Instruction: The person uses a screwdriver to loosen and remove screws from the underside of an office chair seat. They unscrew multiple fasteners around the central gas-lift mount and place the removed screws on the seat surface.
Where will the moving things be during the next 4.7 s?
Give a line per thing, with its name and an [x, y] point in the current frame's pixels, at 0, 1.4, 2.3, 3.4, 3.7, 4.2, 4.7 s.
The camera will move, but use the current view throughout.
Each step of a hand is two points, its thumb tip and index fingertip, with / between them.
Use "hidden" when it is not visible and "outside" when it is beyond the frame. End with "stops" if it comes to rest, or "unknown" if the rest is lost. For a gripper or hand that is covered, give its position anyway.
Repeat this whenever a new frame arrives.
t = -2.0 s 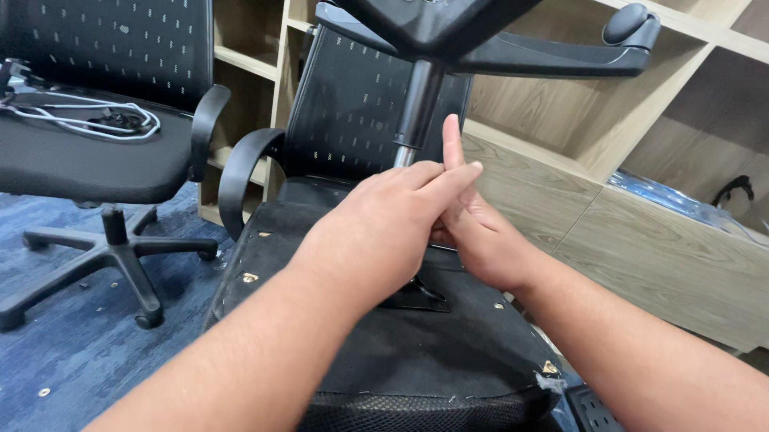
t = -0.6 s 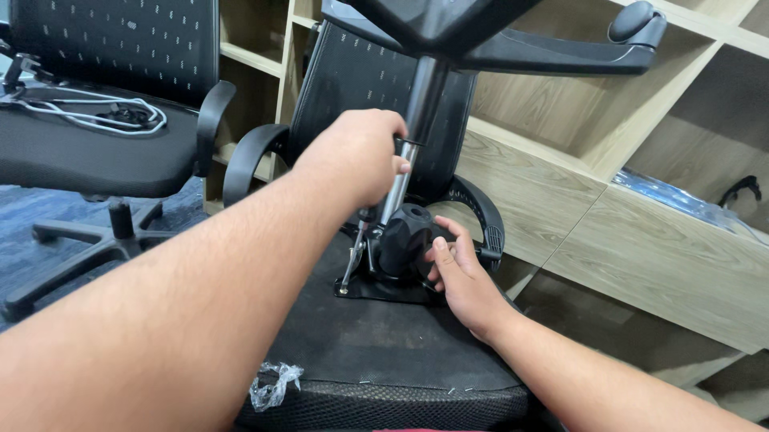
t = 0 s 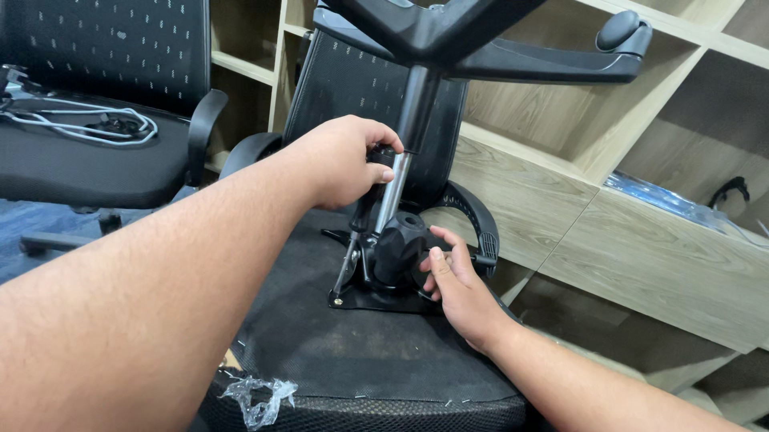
left hand: [393, 178]/[398, 155] [393, 179]/[390, 149] [400, 156]/[399, 151] [398, 173]/[365, 158] [405, 148]/[407, 147] [415, 167]/[398, 153] [403, 142]/[402, 164]

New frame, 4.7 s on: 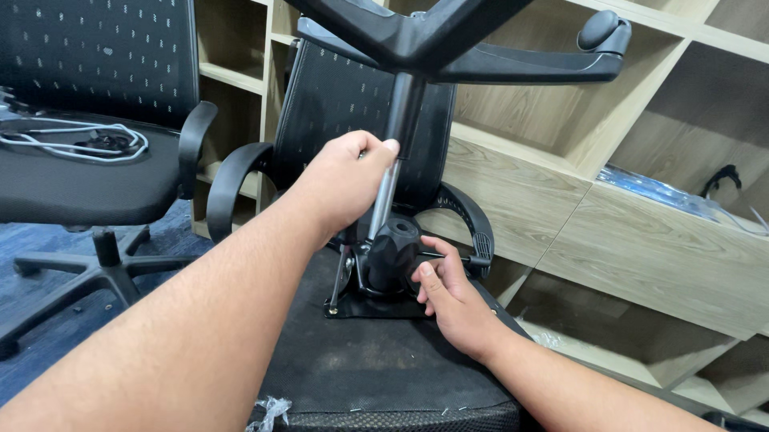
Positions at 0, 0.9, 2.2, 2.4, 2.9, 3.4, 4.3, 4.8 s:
left hand: [390, 150]/[391, 172] [404, 159]/[398, 165] [402, 178]/[373, 176] [398, 169]/[374, 166] [395, 155]/[372, 176] [380, 145]/[393, 174] [399, 156]/[373, 162] [384, 147]/[392, 175]

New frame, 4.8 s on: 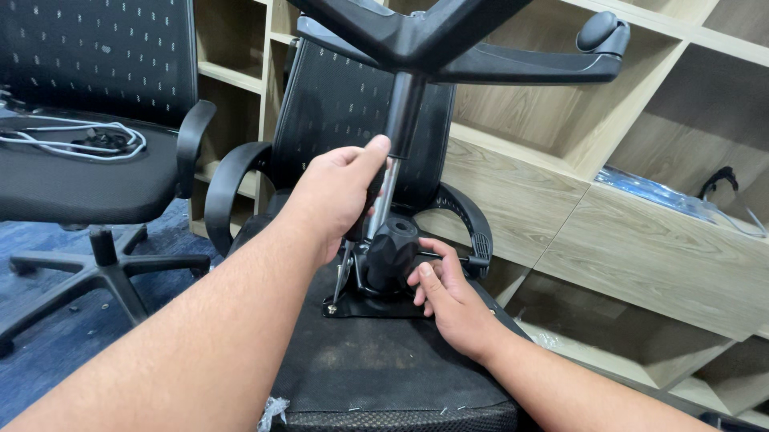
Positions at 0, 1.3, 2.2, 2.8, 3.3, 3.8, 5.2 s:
left hand: [384, 143]/[391, 172] [386, 153]/[373, 160] [391, 125]/[379, 158] [367, 127]/[360, 152] [382, 150]/[368, 155] [393, 161]/[376, 153] [385, 150]/[369, 150]

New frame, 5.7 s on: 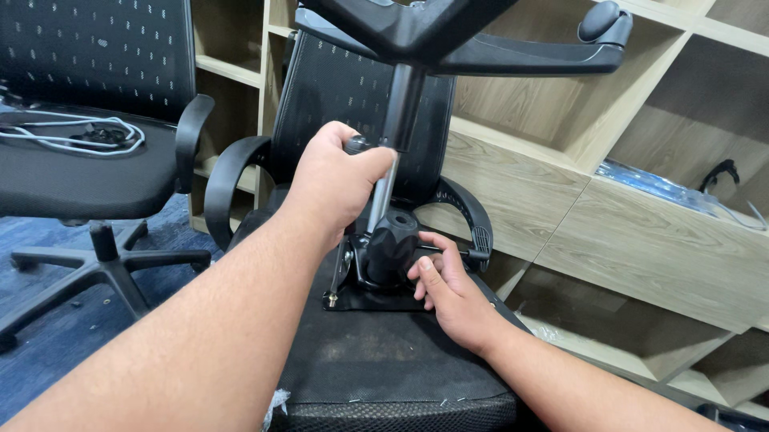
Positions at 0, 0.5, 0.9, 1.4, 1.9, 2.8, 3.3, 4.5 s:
left hand: [392, 156]/[376, 151] [385, 133]/[394, 152] [390, 133]/[368, 141] [392, 137]/[374, 141] [399, 137]/[398, 139] [394, 145]/[369, 150] [396, 139]/[366, 145] [403, 131]/[391, 140]
right hand: [422, 265]/[418, 237] [421, 265]/[418, 237] [422, 265]/[418, 237] [421, 266]/[418, 237] [421, 265]/[419, 236] [419, 267]/[432, 229] stops

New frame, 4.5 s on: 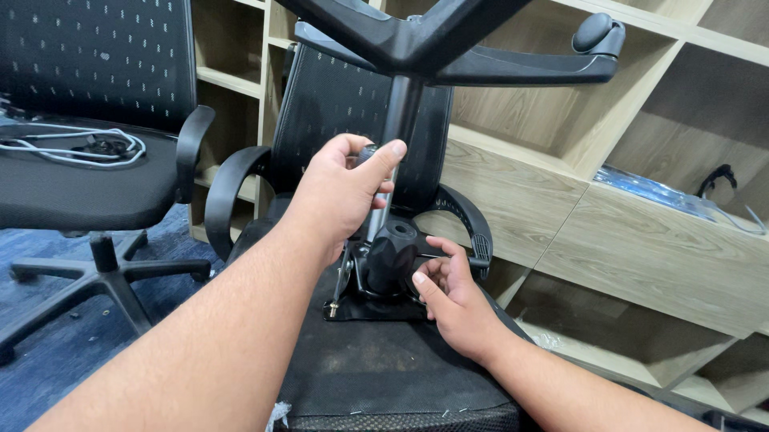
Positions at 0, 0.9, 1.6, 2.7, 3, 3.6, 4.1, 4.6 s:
left hand: [399, 144]/[387, 152] [380, 135]/[365, 154] [394, 134]/[397, 162] [407, 152]/[382, 151] [380, 132]/[388, 154] [388, 153]/[358, 147] [406, 150]/[416, 165] [413, 153]/[381, 150]

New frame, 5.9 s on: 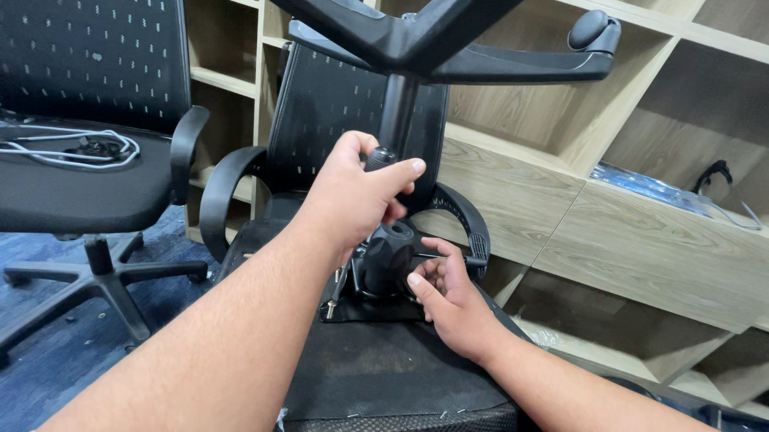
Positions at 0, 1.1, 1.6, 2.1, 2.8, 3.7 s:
black-handled screwdriver: [357, 228] [343, 233] [403, 218] [443, 259] [447, 265] [444, 266]
left hand: [416, 165]/[388, 161] [398, 177]/[382, 179] [424, 210]/[439, 174] [444, 270]/[442, 213] [323, 319]/[343, 307] [348, 317]/[331, 304]
right hand: [412, 281]/[422, 244] [411, 282]/[421, 243] [414, 279]/[423, 237] [441, 267]/[455, 241] [473, 243]/[478, 242] [470, 243]/[474, 241]

